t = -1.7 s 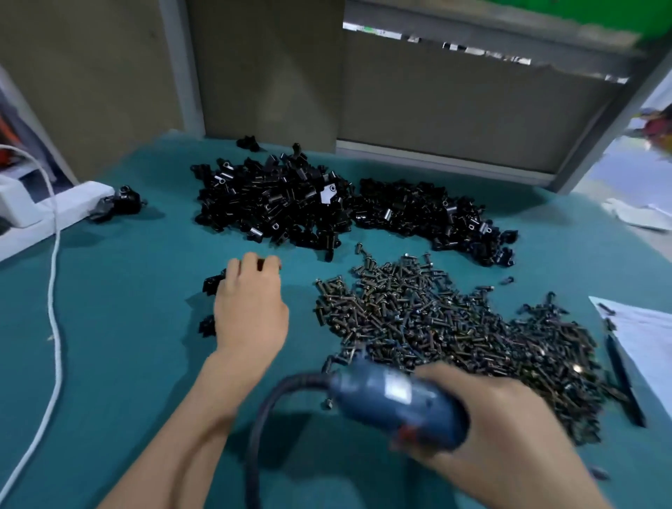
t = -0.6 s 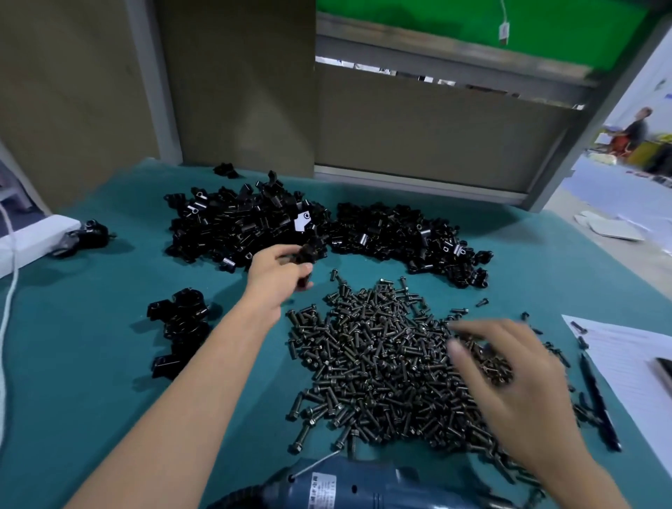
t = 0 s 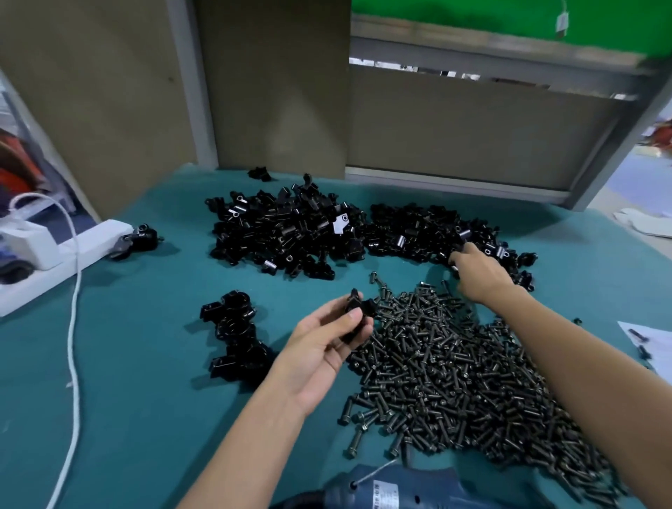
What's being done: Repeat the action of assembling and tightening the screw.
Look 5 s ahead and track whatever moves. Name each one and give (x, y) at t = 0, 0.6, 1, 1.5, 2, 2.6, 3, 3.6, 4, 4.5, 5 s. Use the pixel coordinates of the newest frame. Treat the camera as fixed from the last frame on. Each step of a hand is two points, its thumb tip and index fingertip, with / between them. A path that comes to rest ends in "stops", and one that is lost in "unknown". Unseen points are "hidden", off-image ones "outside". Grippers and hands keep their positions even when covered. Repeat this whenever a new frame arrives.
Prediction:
black clamp cap: (456, 263) (446, 270) (377, 301) (373, 307) (370, 308) (374, 309) (378, 312) (381, 321) (380, 307) stops
dark metal screw: hidden hidden hidden hidden hidden (541, 330) (401, 295) (369, 300) (362, 289) stops
dark metal screw: hidden hidden hidden hidden hidden hidden hidden hidden hidden (574, 330) (554, 321)
left hand: (361, 319)/(364, 299) (368, 315)/(372, 298) (367, 312)/(372, 292) (362, 308)/(369, 296) (355, 302)/(363, 296) (361, 306)/(364, 301) (370, 311)/(369, 302) (373, 315)/(373, 306) (366, 305)/(366, 295) stops
right hand: (467, 277)/(457, 265) (448, 275)/(457, 257) (378, 313)/(377, 287) (371, 322)/(373, 292) (538, 288)/(506, 280) (533, 331)/(552, 337) (404, 291)/(415, 287) (372, 301)/(382, 299) (544, 310)/(522, 294) (577, 340)/(576, 344) (556, 330)/(552, 328)

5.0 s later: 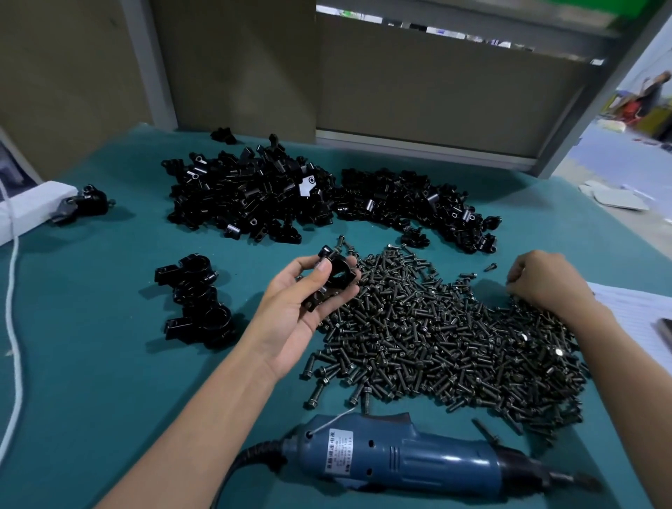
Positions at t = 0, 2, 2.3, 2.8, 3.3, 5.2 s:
blue electric screwdriver: (423, 460) hidden (539, 219) (490, 222) (488, 221) (510, 217)
black clamp body: (332, 273) (312, 283) (320, 286) (321, 293) (323, 297) (344, 319)
black clamp cap: (343, 270) (321, 279) (328, 283) (331, 291) (334, 298) (351, 312)
left hand: (330, 266)/(334, 261) (344, 291)/(333, 258) (349, 301)/(346, 265) (351, 318)/(352, 270) (351, 323)/(353, 279) (363, 343)/(373, 306)

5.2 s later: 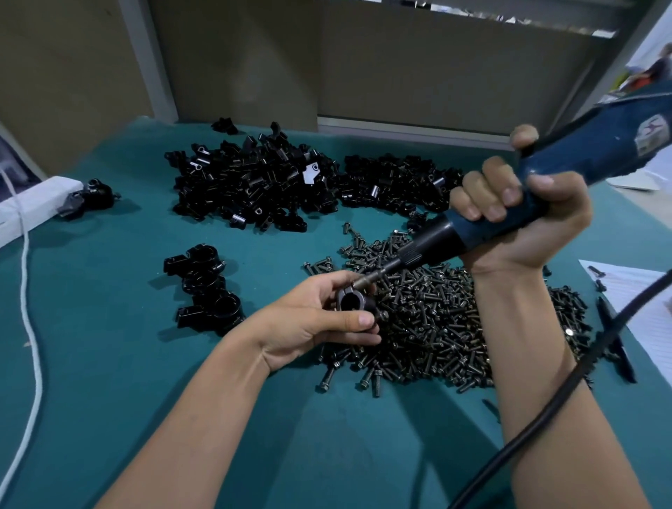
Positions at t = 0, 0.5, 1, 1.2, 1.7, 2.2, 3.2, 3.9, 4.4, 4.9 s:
blue electric screwdriver: (520, 194) hidden hidden hidden (527, 196) (519, 203) (532, 217) (520, 234) (511, 236) (517, 234)
black clamp body: (352, 303) hidden hidden hidden (335, 285) (320, 240) (319, 214) (296, 259) (326, 299) (325, 299)
black clamp cap: (359, 297) hidden hidden hidden (339, 275) (323, 235) (325, 213) (304, 252) (333, 300) (332, 300)

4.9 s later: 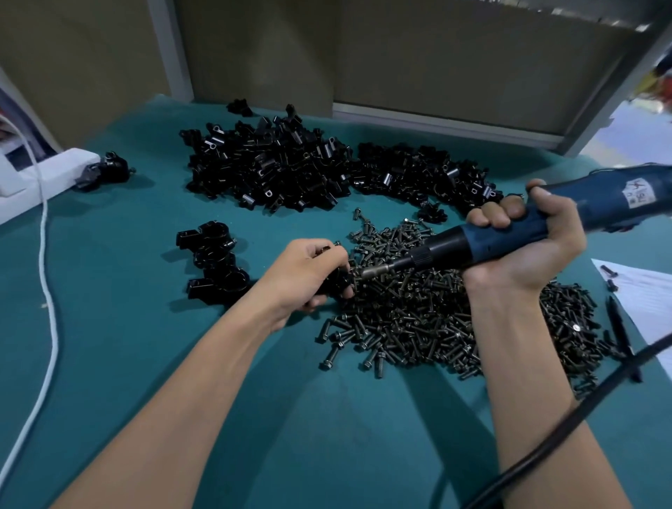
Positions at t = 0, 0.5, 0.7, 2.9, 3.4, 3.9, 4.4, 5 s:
blue electric screwdriver: (530, 224) (530, 218) (530, 215) (529, 211) (520, 217) (521, 214) (521, 210) (524, 220)
black clamp body: (333, 279) (335, 302) (339, 305) (338, 303) (337, 307) (339, 306) (338, 292) (337, 288)
black clamp cap: (340, 280) (342, 301) (345, 304) (346, 303) (344, 306) (347, 305) (343, 287) (343, 283)
left hand: (344, 261)/(344, 272) (349, 283)/(351, 295) (352, 288)/(355, 298) (347, 287)/(349, 292) (350, 291)/(351, 297) (356, 288)/(352, 298) (369, 326)/(362, 307) (354, 332)/(358, 295)
right hand: (518, 195)/(526, 192) (519, 194)/(523, 182) (523, 194)/(525, 172) (548, 151)/(530, 170) (510, 177)/(514, 188) unknown

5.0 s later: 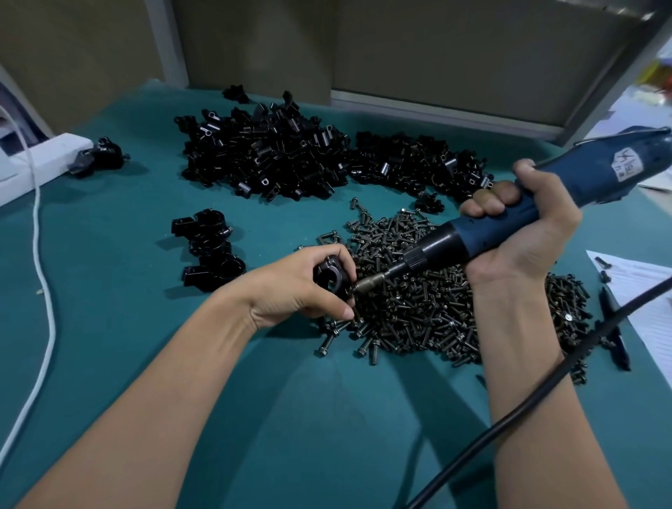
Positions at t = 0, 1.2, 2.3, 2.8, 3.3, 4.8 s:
blue electric screwdriver: (520, 210) (524, 208) (524, 210) (523, 211) hidden (428, 367)
left hand: (348, 322)/(353, 285) (365, 323)/(356, 293) (366, 303)/(354, 271) (367, 307)/(357, 278) unknown

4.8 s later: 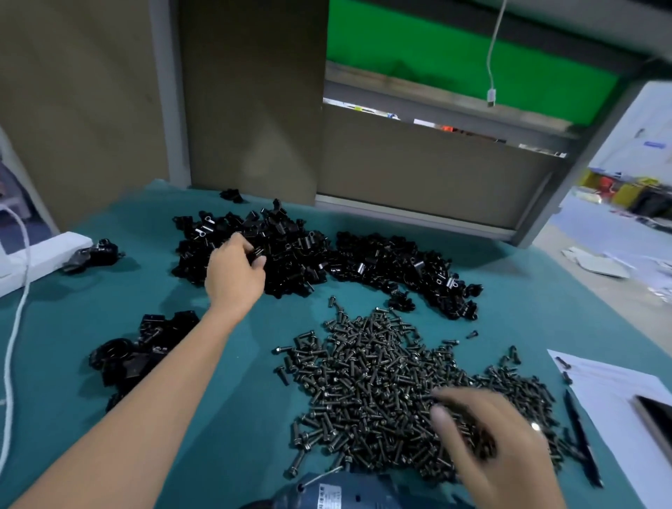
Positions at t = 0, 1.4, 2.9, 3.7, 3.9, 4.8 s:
black clamp body: hidden (311, 334) (324, 332) (317, 335) (314, 334) (305, 330)
black clamp cap: hidden (331, 321) (338, 324) (331, 328) (326, 328) (316, 326)

